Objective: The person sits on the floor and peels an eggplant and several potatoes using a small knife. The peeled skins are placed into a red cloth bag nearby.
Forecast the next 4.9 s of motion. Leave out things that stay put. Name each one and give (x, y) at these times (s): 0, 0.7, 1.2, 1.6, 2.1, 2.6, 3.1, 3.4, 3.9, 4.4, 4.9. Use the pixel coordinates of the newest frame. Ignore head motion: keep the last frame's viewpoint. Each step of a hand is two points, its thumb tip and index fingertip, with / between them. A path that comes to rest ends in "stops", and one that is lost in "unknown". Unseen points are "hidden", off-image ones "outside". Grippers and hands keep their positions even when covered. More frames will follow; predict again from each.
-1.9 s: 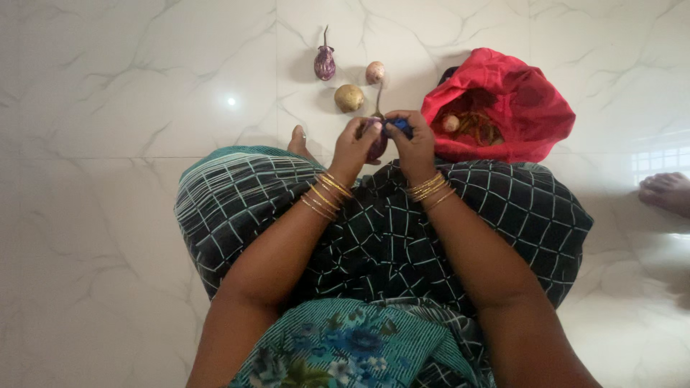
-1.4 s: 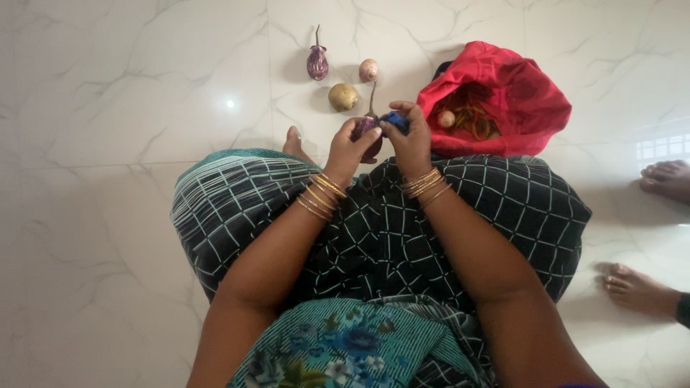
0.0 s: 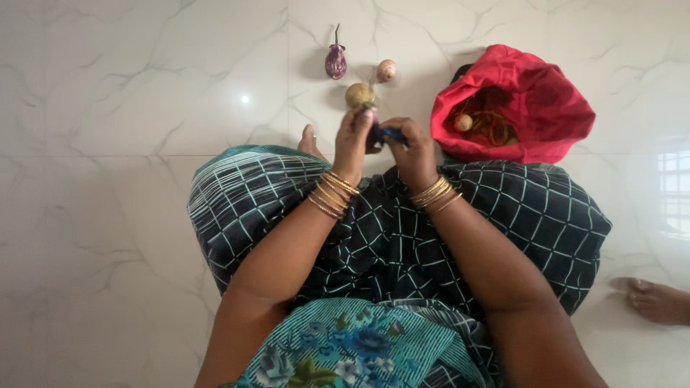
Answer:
purple striped eggplant: (371, 129) (386, 136) (387, 138) (369, 126) (379, 130) (379, 133) (378, 135) (380, 136) (381, 138) (373, 144) (376, 145)
small blue scrubbing tool: (392, 135) (413, 123) (412, 123) (396, 132) (402, 127) (400, 127) (400, 128) (402, 130) (400, 137) (389, 137) (393, 136)
left hand: (366, 116)/(370, 111) (389, 126)/(389, 118) (386, 125)/(390, 118) (367, 113)/(374, 110) (377, 119)/(383, 112) (377, 120)/(380, 113) (376, 120)/(380, 115) (379, 123)/(385, 118) (381, 123)/(380, 125) (368, 127)/(368, 131) (374, 131)/(372, 134)
right hand: (386, 138)/(387, 127) (404, 123)/(408, 111) (402, 124)/(405, 113) (389, 135)/(390, 125) (394, 130)/(396, 120) (393, 130)/(394, 119) (392, 132)/(393, 120) (394, 133)/(396, 122) (395, 141)/(395, 130) (386, 141)/(386, 131) (388, 139)/(389, 129)

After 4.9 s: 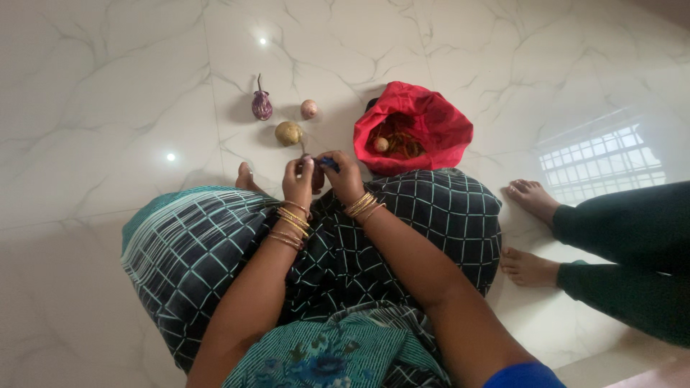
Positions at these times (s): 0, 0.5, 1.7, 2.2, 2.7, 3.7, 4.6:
purple striped eggplant: (313, 172) (312, 168) (321, 173) (311, 172) (308, 167) (302, 164) (312, 167)
left hand: (309, 160)/(308, 163) (313, 160)/(309, 156) (323, 164)/(320, 161) (308, 162)/(310, 159) (308, 163)/(306, 157) (304, 157)/(295, 156) (313, 163)/(312, 159)

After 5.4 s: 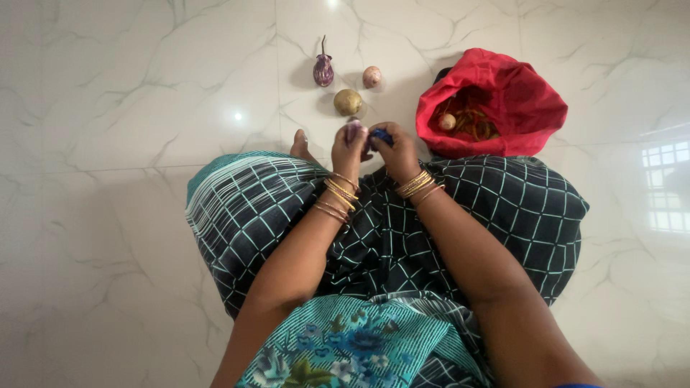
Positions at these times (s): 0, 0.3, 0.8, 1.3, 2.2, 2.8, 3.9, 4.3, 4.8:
purple striped eggplant: (357, 136) (360, 136) (363, 137) (365, 139) (373, 140) (373, 142) (370, 142) (363, 137) (356, 134)
small blue scrubbing tool: (381, 137) (383, 134) (384, 133) (386, 131) (394, 129) (391, 129) (390, 133) (384, 135) (381, 137)
right hand: (374, 140)/(373, 132) (375, 138)/(375, 131) (376, 137)/(377, 129) (377, 133)/(378, 125) (384, 130)/(386, 123) (382, 130)/(383, 122) (380, 134)/(382, 124) (377, 139)/(376, 129) (373, 140)/(373, 131)

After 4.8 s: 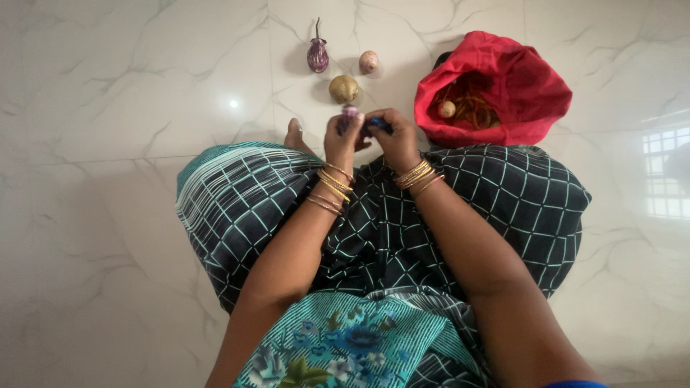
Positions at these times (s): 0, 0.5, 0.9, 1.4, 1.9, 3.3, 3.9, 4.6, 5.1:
purple striped eggplant: (351, 122) (352, 125) (353, 125) (380, 134) (377, 132) (362, 133) (353, 125) (361, 112) (343, 23)
small blue scrubbing tool: (377, 125) (377, 126) (379, 122) (405, 105) (401, 107) (377, 121) (379, 122) (383, 118) (364, 31)
left hand: (357, 118)/(353, 119) (350, 112)/(351, 115) (341, 112)/(346, 107) (388, 130)/(385, 114) (387, 134)/(382, 118) (353, 114)/(364, 126) (358, 116)/(357, 115) (359, 108)/(355, 102) (372, 111)/(364, 109)
right hand: (369, 128)/(369, 119) (368, 130)/(367, 119) (369, 127)/(370, 117) (398, 105)/(402, 95) (395, 108)/(397, 96) (374, 122)/(369, 112) (375, 122)/(370, 113) (367, 125)/(369, 102) (346, 31)/(355, 19)

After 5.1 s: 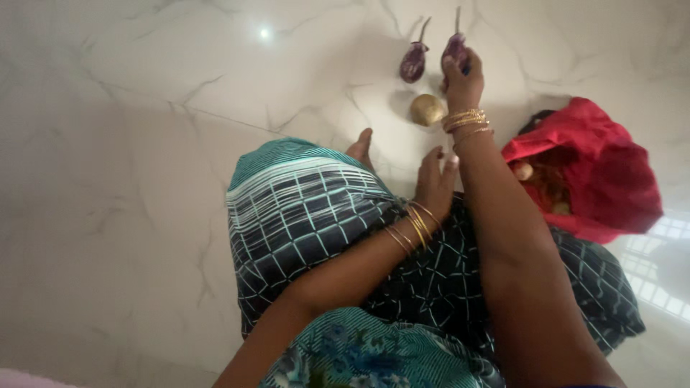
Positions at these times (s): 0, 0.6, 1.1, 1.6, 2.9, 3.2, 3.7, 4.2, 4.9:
purple striped eggplant: (455, 56) (433, 63) stops
small blue scrubbing tool: (466, 67) (497, 90) hidden hidden hidden (566, 164) (510, 180) (468, 178) (476, 172)
red cloth bag: (580, 170) (580, 170) (580, 170) (615, 169) (592, 168) stops
small pale onion: (523, 170) (523, 170) (523, 170) (523, 170) hidden (547, 163) (450, 173) (445, 171) (452, 169)
left hand: (452, 159)/(439, 148) (456, 162)/(448, 155) (452, 168)/(443, 176) (453, 168)/(446, 178) (451, 172)/(444, 181) (453, 165)/(447, 177) (444, 152)/(462, 166) (443, 155)/(452, 160) (447, 155)/(450, 160)
right hand: (448, 60)/(460, 51) (494, 91)/(486, 73) (645, 171)/(662, 166) outside (534, 166)/(541, 161) (541, 170)/(550, 156) (504, 191)/(520, 162) (468, 196)/(460, 184) (480, 185)/(475, 173)

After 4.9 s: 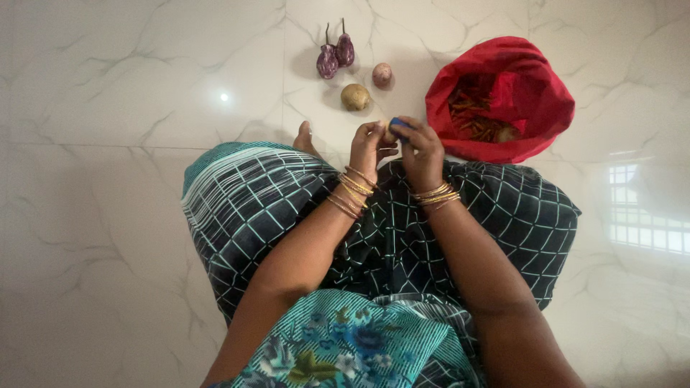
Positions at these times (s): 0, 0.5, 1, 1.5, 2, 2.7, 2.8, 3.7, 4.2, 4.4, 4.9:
small blue scrubbing tool: (399, 125) (394, 128) (382, 116) (397, 120) (378, 155) (396, 139) (399, 137) (395, 123) (405, 132) (398, 120) hidden
small pale onion: (389, 135) (384, 137) (364, 121) (388, 138) hidden hidden hidden (389, 127) (388, 126) (380, 122) (386, 119)
left hand: (379, 122)/(385, 127) (379, 124)/(387, 125) (358, 116)/(364, 114) (380, 132)/(382, 134) outside outside/(521, 378) outside (367, 104)/(366, 115) (385, 120)/(387, 123) (379, 113)/(377, 110) (390, 122)/(386, 110)
right hand: (407, 137)/(398, 126) (404, 143)/(392, 133) (392, 136)/(377, 120) (384, 149)/(386, 125) (384, 170)/(377, 164) (395, 158)/(389, 148) (397, 158)/(391, 147) (389, 133)/(388, 114) (389, 138)/(400, 112) (395, 133)/(394, 114) (404, 127)/(401, 109)

